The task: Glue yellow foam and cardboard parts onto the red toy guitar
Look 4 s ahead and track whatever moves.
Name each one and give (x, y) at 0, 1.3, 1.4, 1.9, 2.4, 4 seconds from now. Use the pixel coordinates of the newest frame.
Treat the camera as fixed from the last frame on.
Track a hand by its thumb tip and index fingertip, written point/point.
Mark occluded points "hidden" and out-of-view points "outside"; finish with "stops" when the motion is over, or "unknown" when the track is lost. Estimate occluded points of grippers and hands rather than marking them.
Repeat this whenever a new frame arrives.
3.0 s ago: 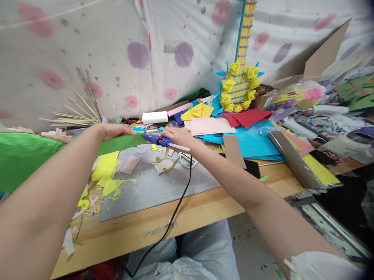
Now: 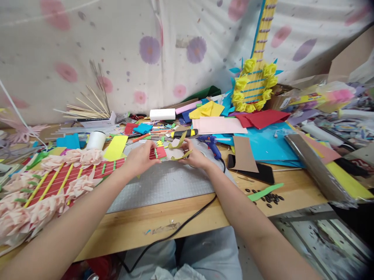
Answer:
left hand: (160, 160)/(155, 149) (164, 165)/(159, 149) (165, 166)/(160, 147) stops
right hand: (179, 161)/(181, 140) (174, 163)/(174, 142) (174, 164)/(174, 142) (174, 164)/(175, 144) (174, 165)/(174, 141) (162, 164)/(156, 165)

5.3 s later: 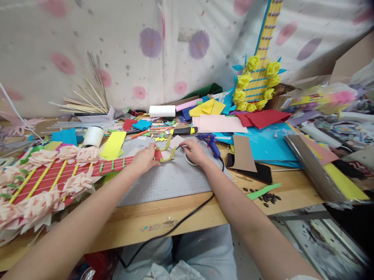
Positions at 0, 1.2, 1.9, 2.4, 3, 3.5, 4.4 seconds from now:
red toy guitar with pink flowers and green back: (61, 177) (60, 175) (39, 165) (36, 163) (44, 171) (54, 175) (55, 176)
curved yellow foam and cardboard piece: (167, 152) (165, 148) (143, 111) (142, 108) (152, 121) (163, 144) (163, 145)
black and yellow utility knife: (184, 131) (184, 131) (176, 131) (176, 131) (154, 150) (164, 160) (160, 164)
left hand: (160, 163)/(155, 147) (158, 159)/(153, 141) (142, 128)/(132, 112) (140, 127)/(129, 108) (148, 137)/(139, 119) (156, 156)/(151, 139) (155, 158)/(150, 141)
right hand: (185, 147)/(179, 146) (184, 149)/(179, 147) (182, 132)/(180, 125) (183, 132)/(181, 128) (158, 156)/(160, 151) (162, 168)/(166, 156) (157, 173)/(165, 163)

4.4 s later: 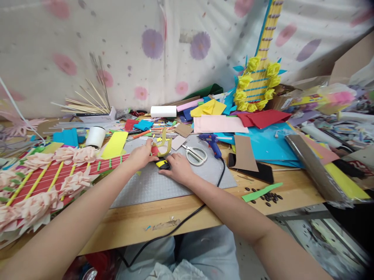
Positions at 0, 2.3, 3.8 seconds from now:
red toy guitar with pink flowers and green back: (58, 176) (63, 173) (66, 173)
right hand: (159, 173)/(167, 163) (166, 157)/(171, 127) (175, 143)/(172, 145)

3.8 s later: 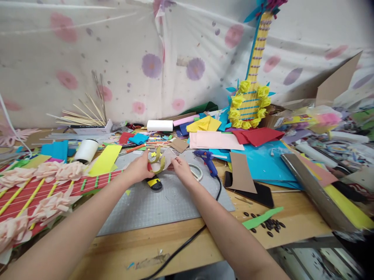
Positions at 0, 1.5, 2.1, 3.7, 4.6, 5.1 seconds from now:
red toy guitar with pink flowers and green back: (44, 193) (41, 196) (35, 197) (35, 197) (39, 195) (41, 193)
small pale cardboard rectangle: (168, 157) (168, 160) (165, 164) (162, 158) (162, 157) (167, 158)
right hand: (170, 159)/(167, 161) (172, 160)/(169, 156) (168, 172)/(160, 164) (168, 167)/(162, 150) (164, 171)/(164, 149) (166, 170)/(164, 152)

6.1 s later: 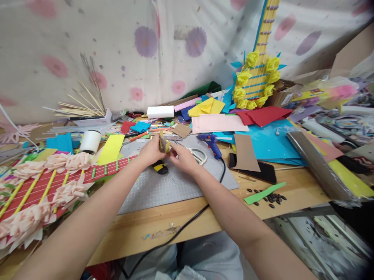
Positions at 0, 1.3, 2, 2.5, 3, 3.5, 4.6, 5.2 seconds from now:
right hand: (172, 154)/(165, 146) (165, 141)/(169, 143) (166, 131)/(170, 141) (171, 141)/(164, 136) (173, 142)/(164, 137) (176, 139)/(173, 138) (175, 141)/(173, 144) (175, 133)/(179, 134)

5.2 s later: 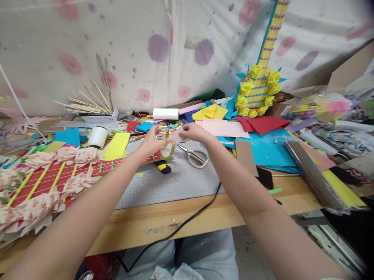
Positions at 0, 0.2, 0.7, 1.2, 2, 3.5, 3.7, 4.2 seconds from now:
small pale cardboard rectangle: (175, 138) (189, 122) (149, 148) (148, 162) (147, 164) (155, 170) stops
white-handled scissors: (195, 156) (195, 156) (195, 156) (202, 155) (185, 172) (181, 175) stops
left hand: (171, 140)/(163, 128) (164, 124)/(158, 120) (151, 152)/(146, 150) (151, 164)/(144, 160) (151, 166)/(148, 159) (158, 173)/(156, 168) stops
right hand: (181, 134)/(185, 136) (196, 112)/(197, 122) (197, 150)/(197, 149) (199, 158)/(201, 156) (178, 178)/(185, 177) (172, 180)/(181, 178) stops

